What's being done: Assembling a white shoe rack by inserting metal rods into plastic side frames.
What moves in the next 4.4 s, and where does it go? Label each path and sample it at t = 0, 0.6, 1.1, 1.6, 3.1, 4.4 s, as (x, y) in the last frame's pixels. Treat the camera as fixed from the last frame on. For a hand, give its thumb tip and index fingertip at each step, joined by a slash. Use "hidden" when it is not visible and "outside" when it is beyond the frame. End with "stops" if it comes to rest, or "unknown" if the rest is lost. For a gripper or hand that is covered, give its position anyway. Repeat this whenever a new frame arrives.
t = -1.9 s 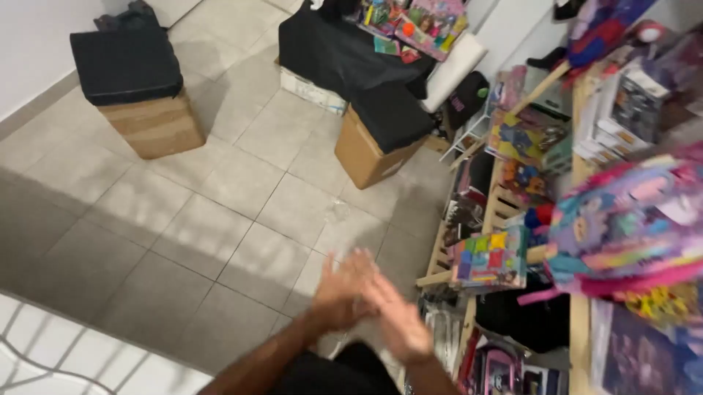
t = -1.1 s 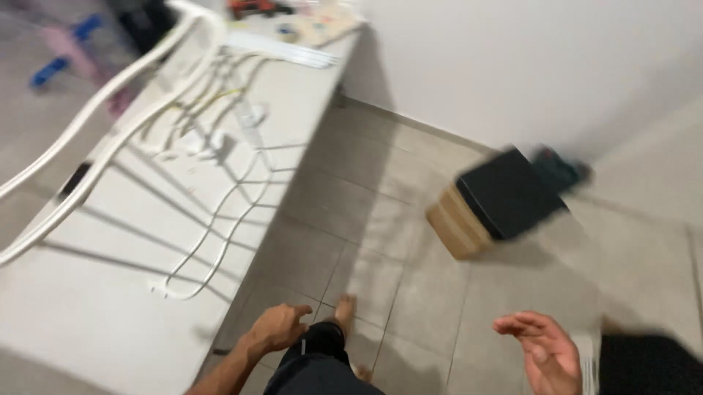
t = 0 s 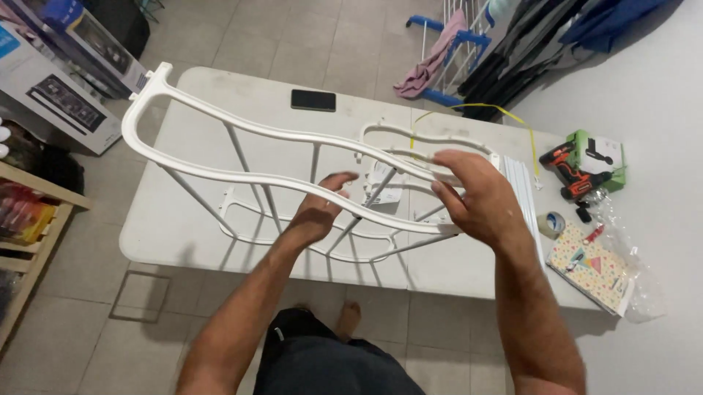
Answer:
left hand: (347, 192)/(358, 175) (405, 178)/(397, 197) (415, 164)/(410, 184) (350, 225)/(366, 214) (281, 171)/(291, 169) (262, 152)/(279, 140)
right hand: (437, 181)/(432, 160) (417, 171)/(412, 168) (421, 164)/(422, 165) (422, 165)/(425, 161) (363, 214)/(370, 208) (375, 223)/(365, 206)

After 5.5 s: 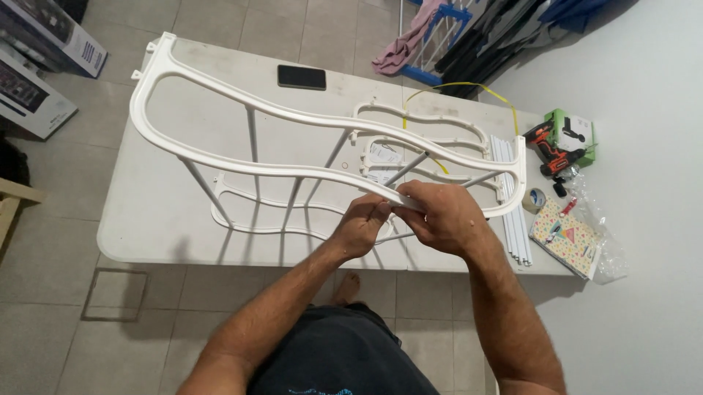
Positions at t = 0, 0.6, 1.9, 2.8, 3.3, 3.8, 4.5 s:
left hand: (387, 197)/(391, 219) (388, 194)/(388, 217) (395, 209)/(397, 216) (402, 159)/(417, 149) (418, 158)/(429, 168) (437, 147)/(437, 161) (373, 179)/(381, 167)
right hand: (400, 209)/(398, 196) (396, 203)/(395, 192) (398, 204)/(398, 197) (452, 157)/(441, 143) (447, 153)/(440, 151) (446, 155)/(443, 143) (502, 231)/(501, 233)

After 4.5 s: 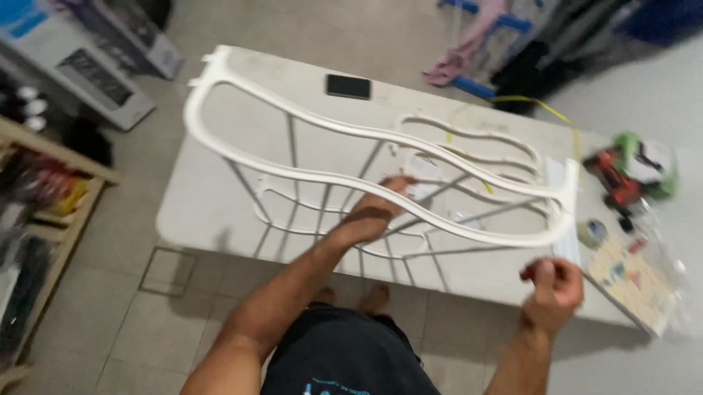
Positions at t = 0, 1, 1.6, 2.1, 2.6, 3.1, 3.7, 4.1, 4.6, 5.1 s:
white shoe rack with metal rods: (357, 176) (357, 184) (379, 180) (381, 178) (378, 186) (376, 180) (375, 174) (360, 154) stops
left hand: (408, 195)/(418, 182) (233, 147)/(241, 169) (283, 140)/(306, 133) (322, 112)/(337, 130) (273, 233)/(277, 245) (361, 172)/(370, 196) (360, 165)/(376, 171) (288, 146)/(276, 143) (496, 224)/(491, 239) (473, 210)/(495, 215)
right hand: (547, 262)/(547, 264) (477, 208)/(481, 216) (497, 202)/(500, 211) (497, 200)/(495, 213) (496, 204)/(493, 216) (496, 199)/(495, 214) (486, 194)/(491, 209) (485, 219)/(493, 200) (507, 223)/(495, 207) (504, 218)/(499, 204)

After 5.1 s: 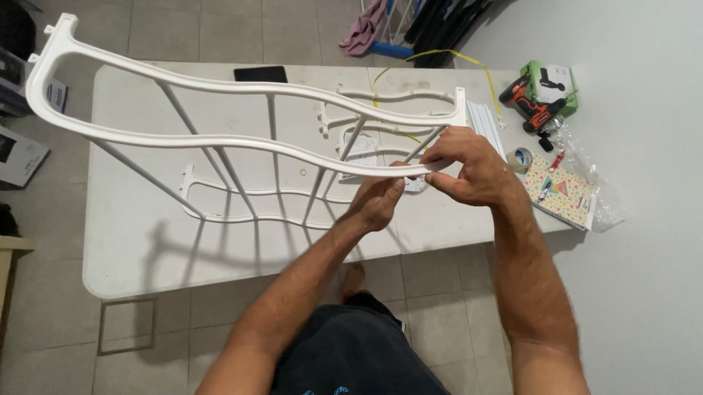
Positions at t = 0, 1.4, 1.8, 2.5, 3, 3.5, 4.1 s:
white shoe rack with metal rods: (275, 143) (273, 144) (273, 143) (271, 143) (263, 143) (261, 143) (257, 143)
left hand: (397, 174)/(419, 173) (428, 172)/(423, 183) (423, 171)/(420, 185) (426, 172)/(424, 183) (413, 167)/(410, 181) (386, 163)/(398, 142) (438, 126)/(428, 158)
right hand: (427, 175)/(419, 162) (429, 173)/(419, 159) (429, 171)/(419, 160) (427, 173)/(419, 163) (469, 147)/(474, 124) (457, 133)/(461, 110) (450, 132)/(467, 105)

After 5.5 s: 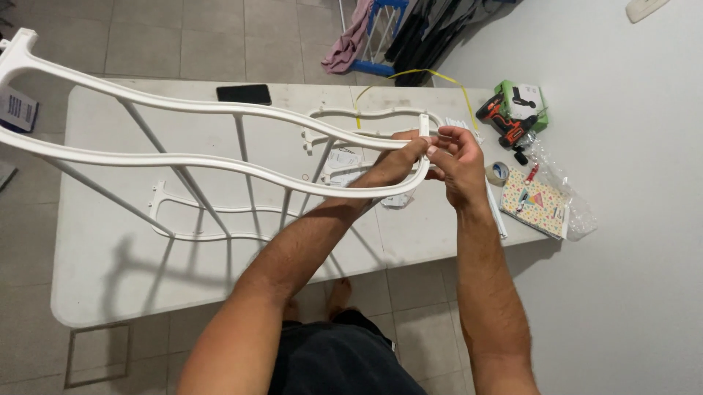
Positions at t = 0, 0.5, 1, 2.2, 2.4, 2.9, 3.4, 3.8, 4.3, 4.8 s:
white shoe rack with metal rods: (242, 162) (247, 165) (261, 169) (323, 178) (321, 164) (318, 161) (320, 168) (323, 149) (324, 150) (321, 160)
left hand: (445, 141)/(454, 150) (212, 224)/(220, 227) (125, 154)/(142, 163) (68, 215)/(82, 201) (162, 145)/(148, 113) (200, 103)/(214, 112) (89, 107)/(169, 102) (141, 107)/(175, 145) (124, 99)/(199, 139) (193, 168)/(216, 186)
right hand: (427, 148)/(442, 130) (366, 189)/(373, 168) (370, 205)/(381, 200) (435, 137)/(428, 158) (431, 129)/(425, 147) (423, 122)/(417, 128) (426, 107)/(422, 121) (503, 109)/(486, 106) (473, 118)/(443, 139) (425, 159)/(413, 171)

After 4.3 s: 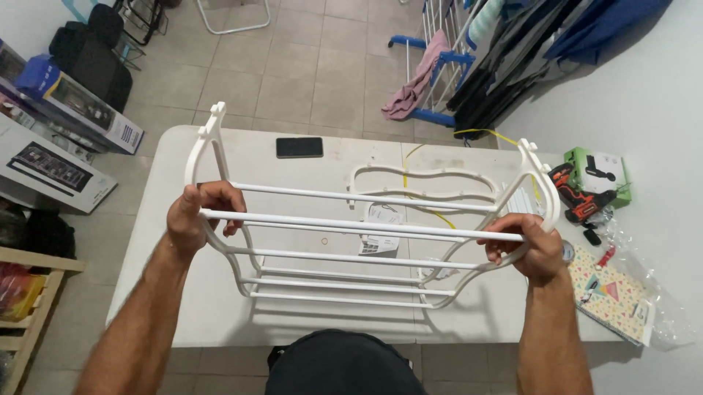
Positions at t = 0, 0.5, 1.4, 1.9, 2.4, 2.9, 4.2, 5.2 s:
white shoe rack with metal rods: (357, 236) (360, 228) (360, 212) (364, 222) (369, 226) (367, 219) (370, 197) (370, 215)
left hand: (183, 183)/(243, 213) (239, 226)/(258, 242) (203, 199)/(217, 183) (203, 207)/(217, 202) (229, 200)/(244, 218) (155, 272)/(196, 218) (191, 255)/(242, 264) (209, 264)/(239, 272)
right hand: (526, 216)/(489, 231) (471, 240)/(457, 249) (555, 229)/(536, 251) (506, 216)/(481, 225) (511, 218)/(489, 230) (549, 253)/(517, 218) (531, 260)/(508, 282) (519, 272)/(494, 259)

